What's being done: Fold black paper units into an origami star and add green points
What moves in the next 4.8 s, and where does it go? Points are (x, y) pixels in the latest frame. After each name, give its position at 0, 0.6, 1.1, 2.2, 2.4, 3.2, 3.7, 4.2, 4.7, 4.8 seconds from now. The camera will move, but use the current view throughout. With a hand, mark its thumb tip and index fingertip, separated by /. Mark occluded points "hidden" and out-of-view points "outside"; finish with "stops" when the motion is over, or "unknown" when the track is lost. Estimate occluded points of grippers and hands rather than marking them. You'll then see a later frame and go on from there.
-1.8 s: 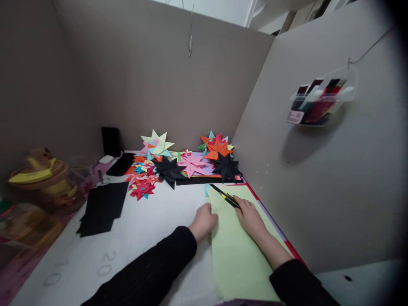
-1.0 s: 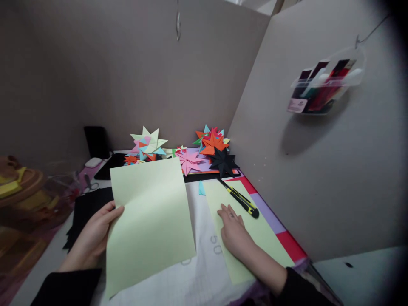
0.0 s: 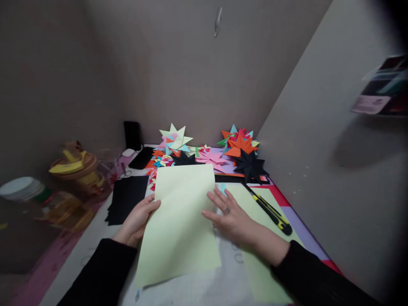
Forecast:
light green paper sheet: (182, 223) (161, 230) (176, 207) (184, 196) (184, 197) (182, 206) (178, 205) stops
left hand: (164, 203)/(164, 195) (152, 203)/(153, 196) (153, 195)/(154, 187) (155, 197)/(150, 196) (153, 196)/(151, 196) (150, 199)/(145, 208) (148, 195)/(144, 195) (152, 194)/(146, 194) (150, 193)/(142, 194) (151, 193)/(143, 194)
right hand: (220, 218)/(202, 214) (197, 235)/(178, 236) (196, 196)/(190, 199) (201, 191)/(202, 188) (201, 193)/(202, 188) (205, 190)/(212, 196) (203, 189)/(207, 190) (204, 188)/(209, 195) stops

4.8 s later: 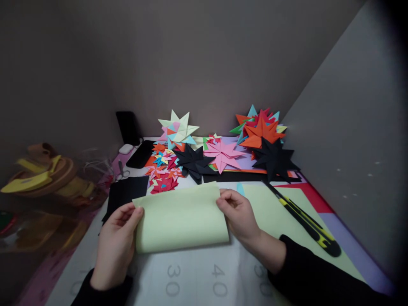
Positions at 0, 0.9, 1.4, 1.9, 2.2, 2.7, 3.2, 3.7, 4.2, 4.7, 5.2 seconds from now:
light green paper sheet: (181, 219) (182, 221) (182, 221) (182, 221) (183, 221) (182, 220) (184, 220) (184, 220) (185, 220) (178, 223) (190, 255)
left hand: (145, 207)/(138, 205) (146, 207)/(139, 205) (146, 207)/(138, 206) (146, 207)/(138, 205) (146, 207)/(139, 205) (146, 208)/(139, 205) (144, 211)/(140, 208) (143, 211)/(140, 208) (143, 211)/(141, 208) (139, 212)/(135, 210) (151, 245)/(147, 247)
right hand: (217, 200)/(220, 204) (217, 198)/(225, 206) (217, 198)/(225, 196) (218, 197)/(225, 198) (218, 197)/(225, 198) (218, 196)/(224, 196) (217, 194)/(225, 190) (217, 195)/(224, 191) (217, 195)/(224, 192) (214, 203)/(222, 201) (221, 223)/(223, 221)

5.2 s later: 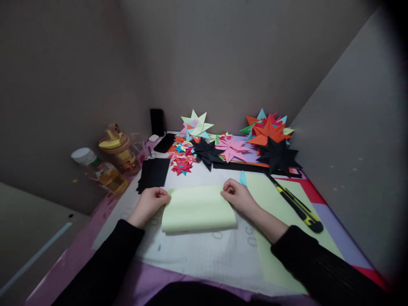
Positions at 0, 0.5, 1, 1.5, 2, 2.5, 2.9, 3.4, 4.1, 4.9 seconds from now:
light green paper sheet: (198, 209) (198, 210) (198, 215) (204, 220) (207, 223) (204, 224) (197, 208) (192, 206) stops
black and yellow utility knife: (297, 205) (297, 205) (297, 205) (297, 205) (297, 205) (297, 205) (297, 205) (297, 205) (283, 193) (248, 205)
left hand: (172, 198)/(168, 200) (169, 199)/(168, 198) (178, 204)/(198, 195) (192, 205)/(194, 197) (195, 203)/(194, 195) (201, 223)/(205, 214) (199, 218)/(205, 206) (187, 236)/(189, 215) (197, 229)/(195, 206) (205, 225)/(209, 205)
right hand: (223, 193)/(225, 192) (225, 194)/(220, 193) (209, 198)/(203, 197) (207, 254)/(195, 233) (154, 274)/(157, 259) (222, 258)/(226, 233) (195, 252)/(201, 215) (183, 247)/(190, 213) (286, 206)/(294, 196) (265, 220)/(258, 209)

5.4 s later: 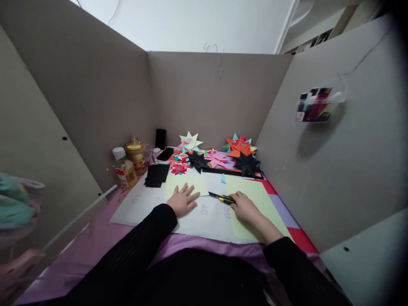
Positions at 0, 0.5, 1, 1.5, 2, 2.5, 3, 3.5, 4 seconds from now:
black and yellow utility knife: (225, 199) (222, 194) (223, 195) (222, 196) (220, 198) (218, 199) (218, 199) (217, 199) (213, 200)
right hand: (233, 203)/(229, 198) (226, 195)/(221, 192) (230, 197)/(222, 193) (228, 198)/(222, 195) (227, 200)/(221, 196) (225, 202)/(220, 197) (225, 202)/(220, 197) (224, 202)/(219, 197) (220, 203)/(216, 197)

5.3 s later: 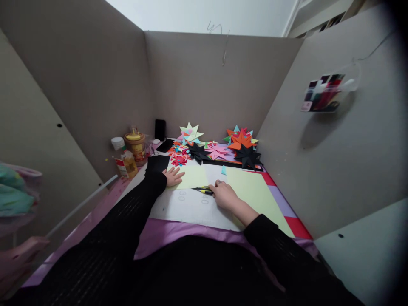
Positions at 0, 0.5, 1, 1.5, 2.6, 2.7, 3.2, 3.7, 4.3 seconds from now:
light green paper sheet: (191, 176) (191, 176) (191, 176) (191, 176) (193, 181) (194, 176) (197, 173) (198, 167) (197, 168)
light green half sheet: hidden hidden hidden hidden (194, 167) (198, 159) (239, 152) hidden hidden
black and yellow utility knife: (207, 190) (193, 192) (182, 202) (249, 185) (260, 191) stops
right hand: (215, 193)/(210, 189) (199, 195)/(197, 191) (194, 201)/(189, 197) (251, 191)/(252, 181) (211, 172)/(213, 170) (214, 167)/(216, 167) (229, 162)/(228, 161) (208, 180)/(208, 177) (206, 178)/(205, 171)

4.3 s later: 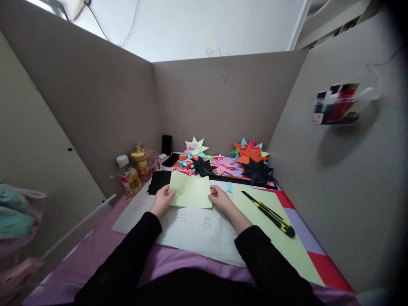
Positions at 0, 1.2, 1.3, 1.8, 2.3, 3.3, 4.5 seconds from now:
light green paper sheet: (190, 190) (189, 192) (188, 193) (196, 177) (191, 186) (194, 181) (197, 173)
left hand: (178, 191)/(175, 184) (178, 195)/(177, 191) (177, 193)/(176, 190) (190, 186)/(187, 181) (186, 193)/(185, 185) (182, 193)/(179, 180) (185, 188)/(184, 192)
right hand: (209, 196)/(209, 188) (206, 190)/(205, 188) (206, 190)/(205, 188) (211, 184)/(212, 182) (205, 194)/(209, 195) (207, 195)/(206, 191) (212, 185)/(217, 193)

